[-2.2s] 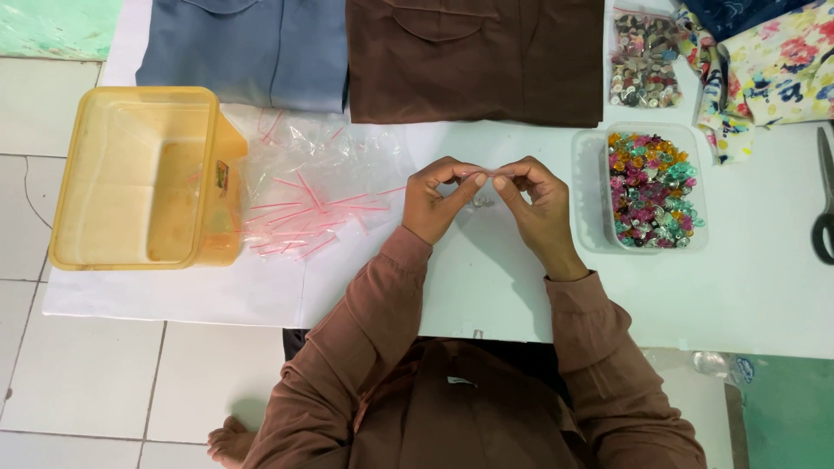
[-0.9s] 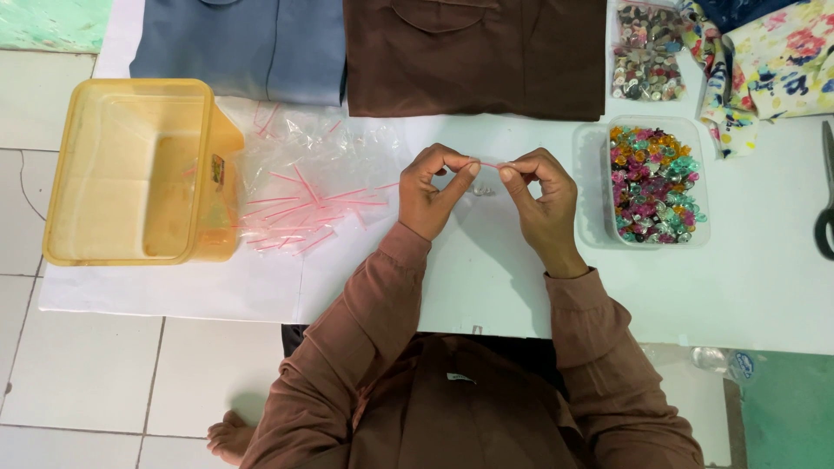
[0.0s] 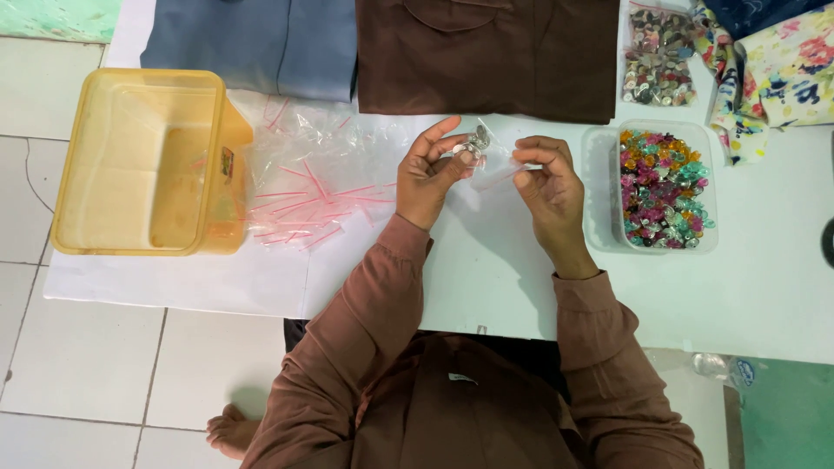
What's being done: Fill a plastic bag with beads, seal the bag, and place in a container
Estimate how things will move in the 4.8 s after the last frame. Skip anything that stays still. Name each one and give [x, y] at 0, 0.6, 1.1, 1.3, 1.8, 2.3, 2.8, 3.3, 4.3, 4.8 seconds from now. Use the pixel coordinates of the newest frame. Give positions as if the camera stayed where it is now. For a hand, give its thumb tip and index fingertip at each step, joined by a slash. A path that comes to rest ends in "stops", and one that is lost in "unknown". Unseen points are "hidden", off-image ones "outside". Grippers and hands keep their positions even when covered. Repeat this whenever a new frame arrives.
small zip bag of silver beads: [487, 154] [491, 157] [504, 165] [504, 165] [508, 168] [513, 177] [495, 192] [492, 192] [440, 180] [193, 173]
left hand: [469, 155]/[455, 119] [469, 151]/[457, 125] [482, 164]/[467, 126] [488, 172]/[478, 138] [499, 182]/[492, 149] [505, 180]/[497, 162] [498, 169]/[494, 170] [490, 161]/[496, 168] [437, 164]/[437, 154] [168, 155]/[132, 121]
right hand: [519, 172]/[517, 153] [516, 172]/[530, 141] [496, 183]/[521, 137] [505, 176]/[526, 140] [521, 167]/[530, 143] [534, 157]/[526, 154] [506, 171]/[501, 176] [517, 168]/[502, 176] [446, 174]/[441, 166] [224, 185]/[212, 128]

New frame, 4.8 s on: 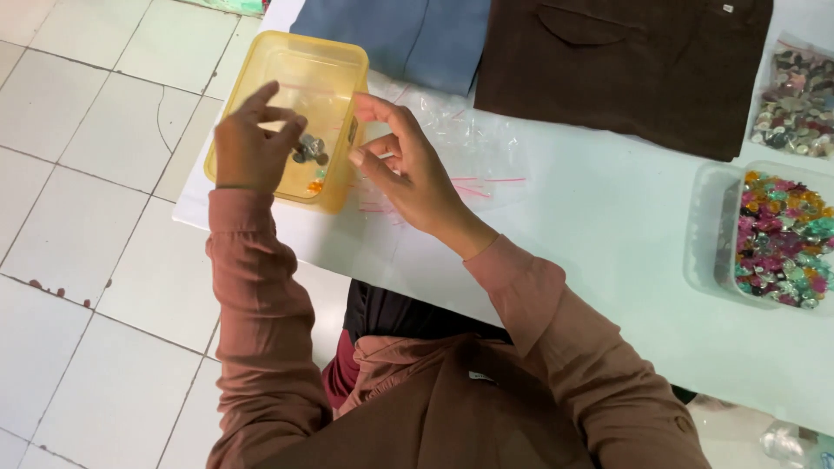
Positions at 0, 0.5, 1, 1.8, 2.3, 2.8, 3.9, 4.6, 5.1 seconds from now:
small zip bag of silver beads: [313, 141] [309, 151] [307, 161] stops
left hand: [300, 120]/[276, 85] [334, 105]/[332, 74] [635, 231]/[659, 196] [713, 327]/[740, 297] [715, 325]/[739, 296] [719, 316]/[742, 304] [722, 304]/[752, 305] stops
right hand: [356, 154]/[356, 102] [437, 177]/[434, 153] [679, 205]/[687, 183] [807, 244]/[795, 230] [751, 223]/[752, 209] [766, 244]/[762, 227] [791, 250]/[789, 232] [773, 242]/[770, 229] [751, 238]/[747, 221]

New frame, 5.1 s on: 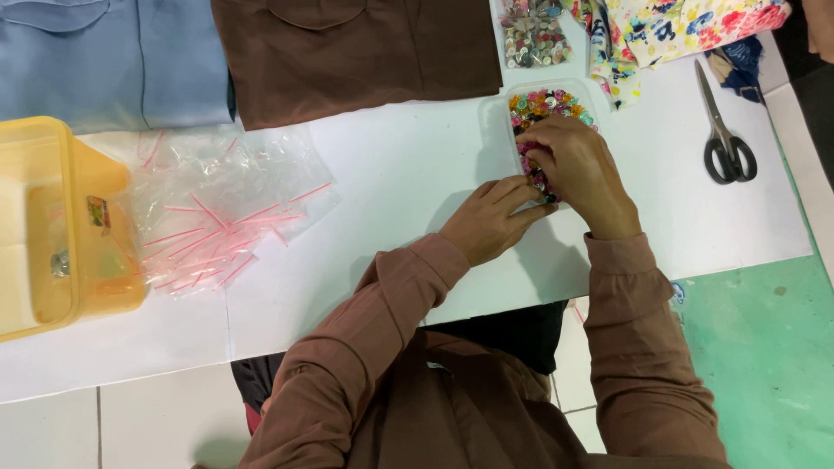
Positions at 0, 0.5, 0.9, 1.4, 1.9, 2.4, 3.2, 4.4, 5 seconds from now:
pink bead: hidden hidden [550, 133] [426, 172] [418, 175] [411, 178] stops
pink bead: hidden hidden hidden hidden hidden hidden [540, 138] hidden [402, 179]
left hand: [533, 214]/[550, 207] [534, 215]/[549, 208] [530, 217]/[550, 206] [378, 120]/[391, 95] [450, 139]/[456, 116] [542, 167]/[554, 159] [535, 147]/[544, 131] [502, 148]/[514, 128] [513, 131]/[521, 137]
right hand: [530, 150]/[520, 137] [531, 147]/[526, 137] [546, 141]/[548, 125] [421, 175]/[412, 169] [534, 159]/[523, 142] [574, 166]/[569, 147] [593, 148]/[585, 135] [562, 140]/[553, 118] [553, 142]/[552, 125]

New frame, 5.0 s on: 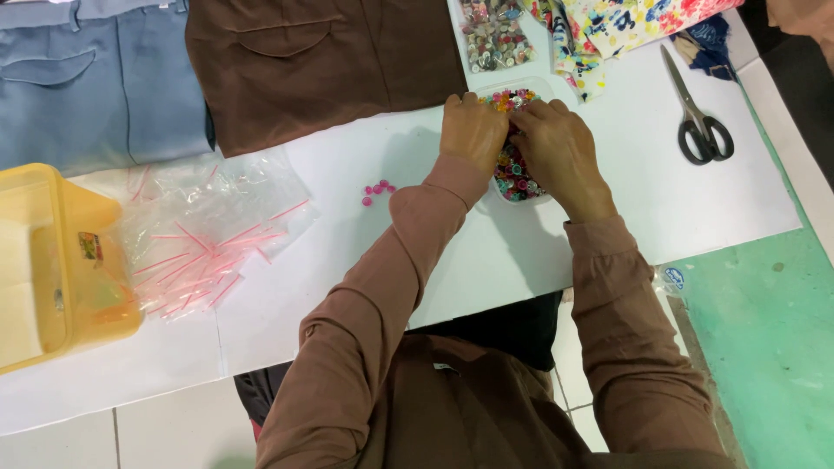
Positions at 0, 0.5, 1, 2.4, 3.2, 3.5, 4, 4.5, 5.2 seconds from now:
pink bead: hidden hidden hidden [430, 153] hidden hidden [407, 164] [401, 169] [394, 175]
left hand: [480, 134]/[488, 138] [484, 131]/[494, 133] [508, 139]/[507, 131] [370, 172]/[374, 168] [383, 209]/[374, 170] [350, 174]/[334, 157] [385, 204]/[375, 168] stops
right hand: [518, 140]/[514, 124] [518, 137]/[514, 125] [532, 133]/[529, 120] [432, 159]/[423, 149] [396, 181]/[382, 176] [410, 164]/[397, 162] [398, 177]/[389, 163] [393, 186]/[385, 179] [391, 178]/[384, 173]

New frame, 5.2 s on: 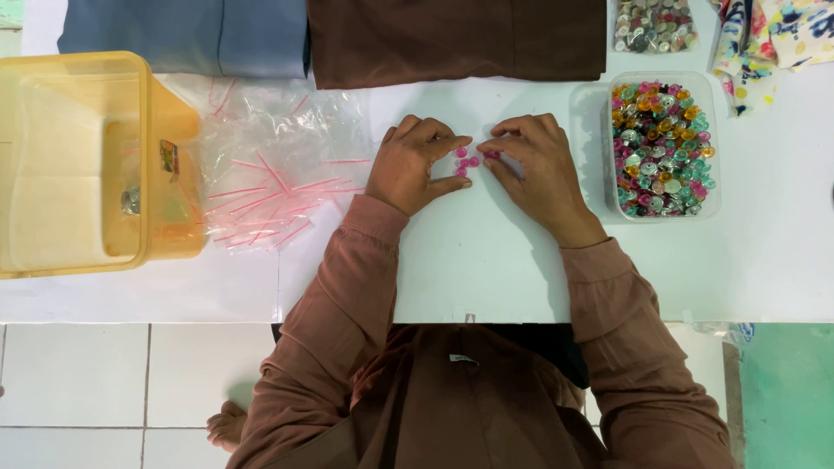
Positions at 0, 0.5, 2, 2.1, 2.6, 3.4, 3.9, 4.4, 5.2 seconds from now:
empty clear zip bag: hidden hidden hidden hidden hidden [364, 117] [468, 95] [475, 97] [487, 96]
left hand: [463, 180]/[467, 144] [462, 179]/[463, 114] [465, 157]/[456, 124] [422, 139]/[417, 110] [362, 173]/[322, 106] [378, 178]/[326, 98] [467, 111]/[421, 33] [453, 89]/[446, 85] [460, 92]/[453, 93]
right hand: [486, 156]/[481, 149] [470, 166]/[456, 154] [479, 152]/[475, 125] [470, 152]/[473, 127] [348, 170]/[336, 149] [384, 132]/[384, 129] [503, 103]/[495, 106] [508, 101]/[527, 78] [517, 91]/[532, 89]

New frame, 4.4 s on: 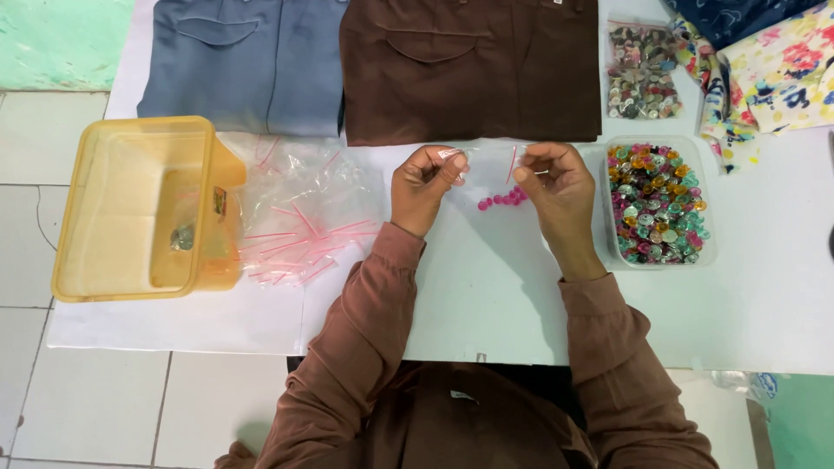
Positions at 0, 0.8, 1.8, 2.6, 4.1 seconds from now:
left hand: [466, 159]/[460, 154] [471, 161]/[466, 161] [483, 181]/[472, 178] [493, 199]/[490, 147] [484, 183]/[483, 150]
right hand: [513, 170]/[530, 151] [520, 162]/[534, 160] [489, 181]/[492, 177] [491, 181]/[486, 178] [478, 193]/[473, 173]

